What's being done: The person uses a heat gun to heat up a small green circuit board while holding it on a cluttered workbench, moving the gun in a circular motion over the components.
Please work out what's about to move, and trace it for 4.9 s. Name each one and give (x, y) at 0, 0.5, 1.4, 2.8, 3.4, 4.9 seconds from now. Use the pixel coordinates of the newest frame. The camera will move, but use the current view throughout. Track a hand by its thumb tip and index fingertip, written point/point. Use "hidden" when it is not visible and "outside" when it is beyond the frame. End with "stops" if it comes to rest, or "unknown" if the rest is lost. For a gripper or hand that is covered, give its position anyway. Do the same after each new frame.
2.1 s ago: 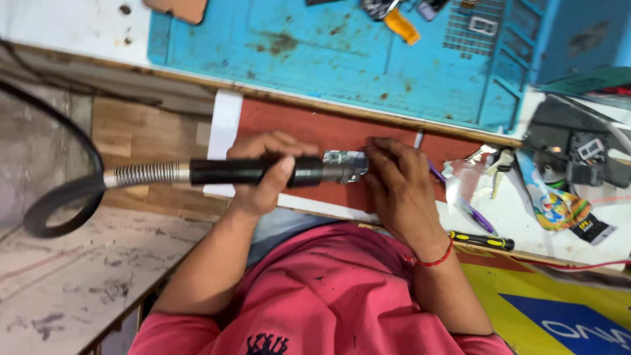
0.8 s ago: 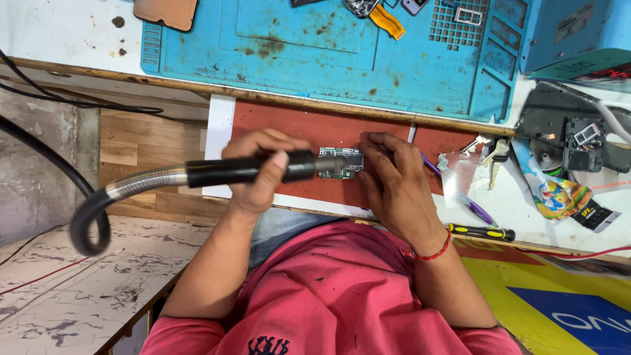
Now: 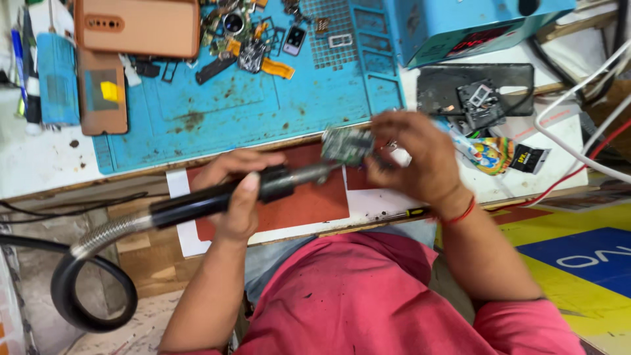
black heat gun with hose: (219, 198) (281, 92) (266, 84) (269, 93) (274, 94) (281, 93)
small green circuit board: (347, 146) (377, 109) (376, 100) stops
left hand: (253, 179)/(258, 170) (317, 70)/(320, 76) (295, 72)/(300, 68) (303, 76)/(306, 75) (309, 78)/(313, 79) (318, 72)/(322, 73)
right hand: (371, 156)/(376, 135) (401, 116)/(404, 93) (411, 101)/(427, 71) (408, 136)/(422, 114) (379, 114)/(406, 71) (386, 132)/(402, 96)

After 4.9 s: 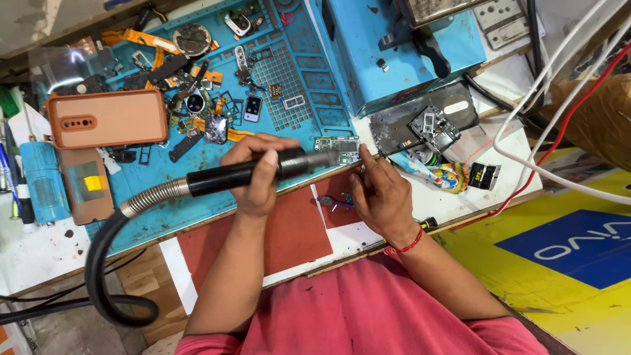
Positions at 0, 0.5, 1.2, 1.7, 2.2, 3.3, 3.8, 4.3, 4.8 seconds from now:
black heat gun with hose: (244, 173) (247, 180) (252, 178) (261, 177) (247, 173) (263, 177) (265, 176) (251, 177) (245, 172)
left hand: (273, 149)/(279, 145) (275, 151)/(280, 148) (279, 157)/(283, 150) (288, 160)/(291, 157) (277, 157)/(282, 153) (291, 150)/(294, 147) (291, 158)/(294, 153) (278, 155)/(282, 150) (275, 148)/(280, 146)
right hand: (355, 176)/(362, 144) (357, 179)/(360, 144) (360, 176)/(363, 143) (356, 173)/(358, 131) (354, 174)/(356, 131) (362, 177)/(364, 142) (357, 176)/(360, 135) (359, 179)/(360, 142) (359, 177)/(361, 141)

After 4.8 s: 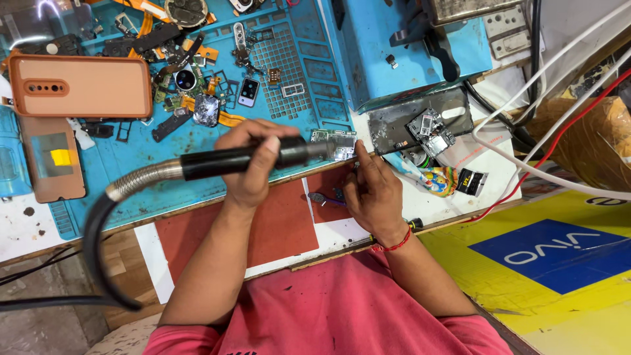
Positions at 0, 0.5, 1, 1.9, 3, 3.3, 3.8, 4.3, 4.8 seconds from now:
black heat gun with hose: (241, 160) (240, 164) (241, 158) (240, 166) (204, 179) (211, 187) (211, 185) (203, 177) (206, 178)
small green circuit board: (333, 145) (334, 150) (335, 151) (333, 150) (308, 155) stops
left hand: (275, 138)/(280, 136) (274, 146)/(279, 144) (274, 140)/(279, 138) (269, 140)/(273, 142) (231, 153)/(240, 151) (239, 167)/(245, 160) (240, 166)/(247, 161) (228, 156)/(237, 152) (237, 155)/(243, 152)
right hand: (353, 176)/(359, 140) (348, 172)/(353, 127) (349, 171)/(353, 128) (358, 169)/(365, 138) (334, 160)/(330, 126) (333, 162)/(331, 144) stops

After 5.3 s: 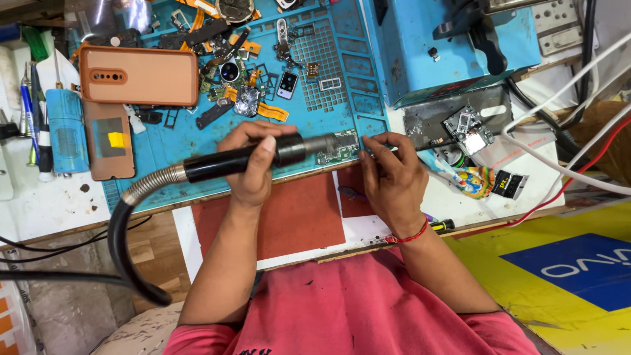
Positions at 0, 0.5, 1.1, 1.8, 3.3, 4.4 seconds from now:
black heat gun with hose: (242, 160) (243, 158) (242, 171) (243, 165) (222, 163) (235, 164)
left hand: (268, 143)/(275, 138) (273, 142)/(278, 136) (274, 144)/(279, 143) (271, 143)/(278, 142) (247, 136)/(257, 135) (263, 143)/(270, 140)
right hand: (363, 152)/(366, 140) (364, 154)/(366, 140) (362, 160)/(363, 146) (362, 159)/(363, 145) (349, 152)/(343, 127) (348, 149)/(341, 124)

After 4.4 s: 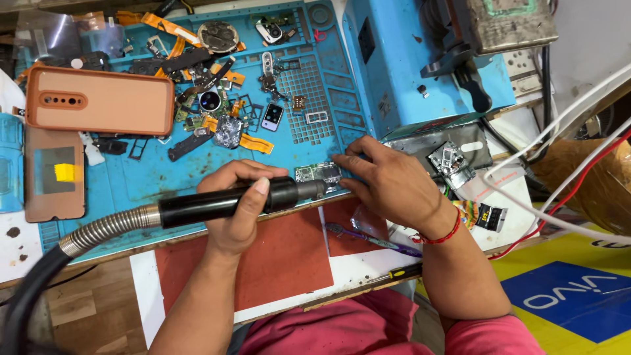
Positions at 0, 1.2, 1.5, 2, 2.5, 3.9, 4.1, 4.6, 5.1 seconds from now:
black heat gun with hose: (226, 203) (216, 199) (218, 199) (216, 213) (220, 210) (227, 215) (232, 213) (223, 217) (224, 209)

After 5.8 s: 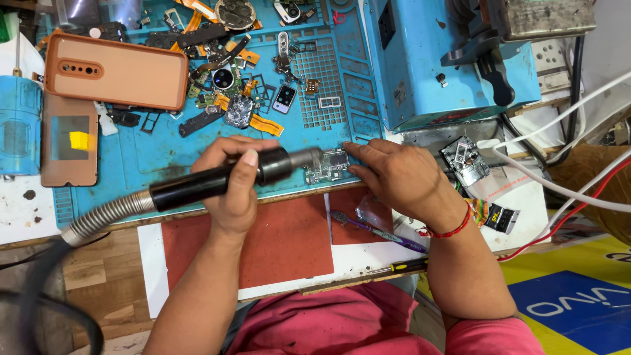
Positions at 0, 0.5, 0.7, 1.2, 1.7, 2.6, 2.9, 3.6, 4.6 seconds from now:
black heat gun with hose: (217, 180) (219, 188) (230, 189) (228, 184) (229, 186) (226, 188) (223, 184) (234, 193) (237, 187)
left hand: (253, 157)/(260, 154) (256, 162)/(261, 160) (265, 164)/(269, 161) (263, 164)/(269, 161) (269, 165)/(272, 163) (262, 162)/(267, 158) (257, 159)/(262, 154) (270, 169)/(274, 163) (272, 166)/(274, 157)

